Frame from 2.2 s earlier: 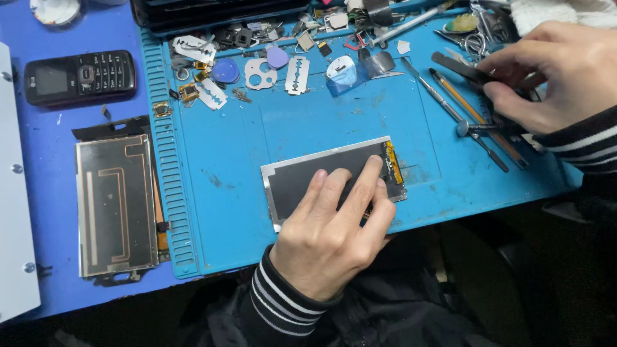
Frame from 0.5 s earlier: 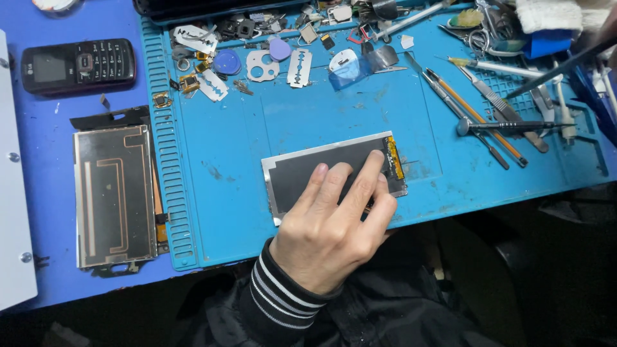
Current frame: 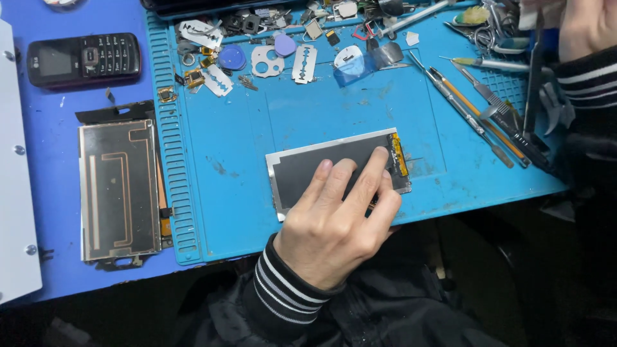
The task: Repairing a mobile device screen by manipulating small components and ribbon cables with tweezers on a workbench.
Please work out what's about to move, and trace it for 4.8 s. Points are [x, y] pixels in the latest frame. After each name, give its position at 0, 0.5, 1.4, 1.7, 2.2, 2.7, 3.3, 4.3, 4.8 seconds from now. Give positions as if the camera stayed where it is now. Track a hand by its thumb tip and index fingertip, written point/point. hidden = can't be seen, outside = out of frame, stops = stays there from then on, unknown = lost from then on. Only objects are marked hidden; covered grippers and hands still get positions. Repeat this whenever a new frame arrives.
black curved-tip tweezers: hidden [522, 160] [474, 216] [472, 217] [478, 221] [469, 210] [479, 216] stops
left hand: [378, 185]/[377, 184] [371, 177]/[367, 188] [371, 179]/[365, 189] [373, 177]/[367, 185] [373, 177]/[365, 187] [373, 178]/[367, 188] stops

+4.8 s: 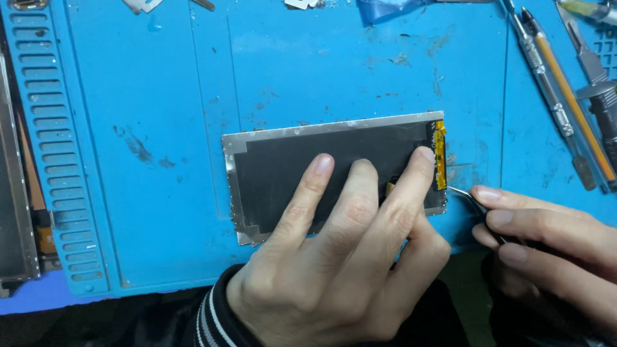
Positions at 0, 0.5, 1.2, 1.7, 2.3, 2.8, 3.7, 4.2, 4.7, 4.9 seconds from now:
right hand: [522, 259]/[490, 225] [531, 262]/[501, 230] [525, 253]/[485, 217] [524, 253]/[483, 217] [520, 251]/[482, 217] [519, 275]/[507, 252] [527, 253]/[479, 220] [529, 254]/[479, 222] [530, 260]/[489, 231] [528, 252]/[479, 222]

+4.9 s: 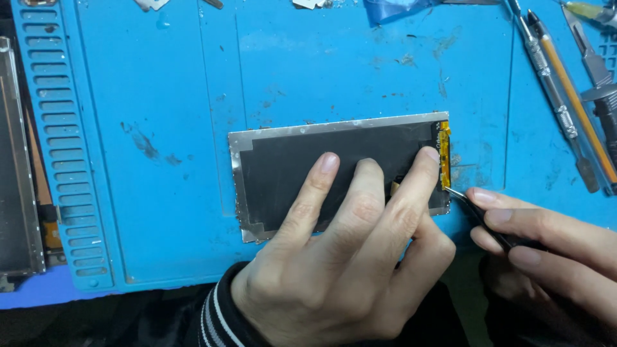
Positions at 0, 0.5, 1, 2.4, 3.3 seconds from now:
black curved-tip tweezers: [524, 242] [529, 237] [552, 209] [533, 212] [548, 230]
left hand: [421, 208]/[404, 222] [421, 207]/[404, 226] [423, 212]/[410, 227] [424, 214]/[411, 223] [421, 215]/[415, 204]
right hand: [531, 255]/[482, 224] [547, 242]/[495, 216] [521, 206]/[583, 216] [501, 201]/[557, 209] [492, 224]/[544, 195]

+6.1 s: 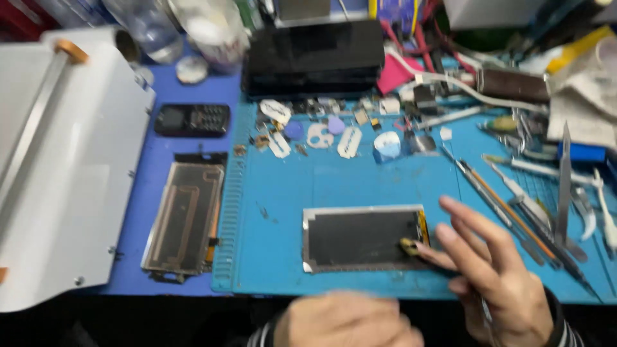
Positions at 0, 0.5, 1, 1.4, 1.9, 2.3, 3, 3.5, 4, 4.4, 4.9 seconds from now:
phone display panel with ribbon cable: [364, 238] [358, 244] [356, 243] [356, 252] [353, 257] stops
black curved-tip tweezers: [485, 307] [482, 302] [519, 287] [536, 299] [506, 315] [522, 340] [515, 336] [513, 333] [505, 329] [498, 319] [469, 311]
left hand: [414, 317]/[422, 319] [411, 287]/[413, 259] [413, 293]/[409, 257] [400, 274]/[402, 274] [400, 273]/[397, 279] [396, 265]/[404, 256] [393, 259]/[395, 257] [391, 263]/[396, 256] stops
right hand: [455, 279]/[435, 237] [453, 284]/[438, 230] [495, 326]/[490, 307] [527, 322]/[517, 296] [511, 340]/[501, 306] [517, 330]/[487, 309] [517, 336]/[483, 313] [512, 334]/[480, 310] [505, 335]/[476, 308] [487, 321]/[494, 304] [457, 331]/[465, 311]

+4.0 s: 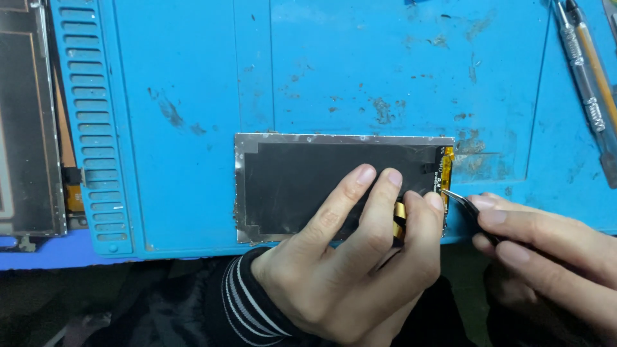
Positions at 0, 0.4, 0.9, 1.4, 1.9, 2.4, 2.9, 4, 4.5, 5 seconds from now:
black curved-tip tweezers: [521, 251] [530, 249] [510, 255] [487, 277] [475, 275] [498, 263] [512, 260] [541, 230] [531, 241] [537, 240]
left hand: [433, 208]/[439, 193] [423, 206]/[432, 197] [426, 210]/[436, 194] [424, 218]/[431, 204] [425, 216]/[428, 202] [426, 213]/[430, 200] [426, 215]/[433, 202] [429, 204]/[433, 202] [429, 205]/[434, 202] [432, 204]/[431, 207]
right hand: [519, 257]/[486, 223] [508, 248]/[531, 232] [479, 274]/[511, 258] [460, 265]/[469, 246] [431, 269]/[440, 251] [456, 276]/[463, 244] [471, 246]/[496, 237] [509, 220]/[530, 220] [495, 219]/[503, 223] [505, 194]/[515, 206]

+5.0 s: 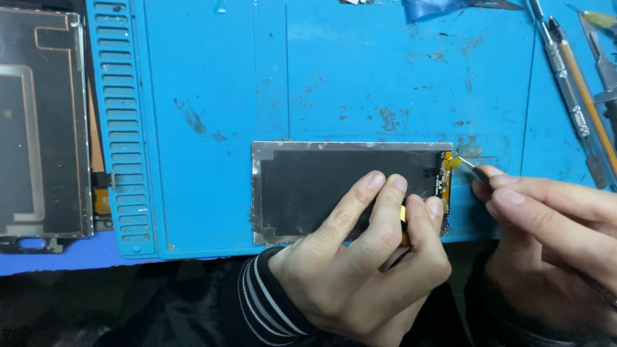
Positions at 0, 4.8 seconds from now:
black curved-tip tweezers: [535, 231] [561, 187]
left hand: [436, 197]/[435, 199] outside/[336, 344]
right hand: [503, 190]/[513, 200] [497, 188]/[506, 175]

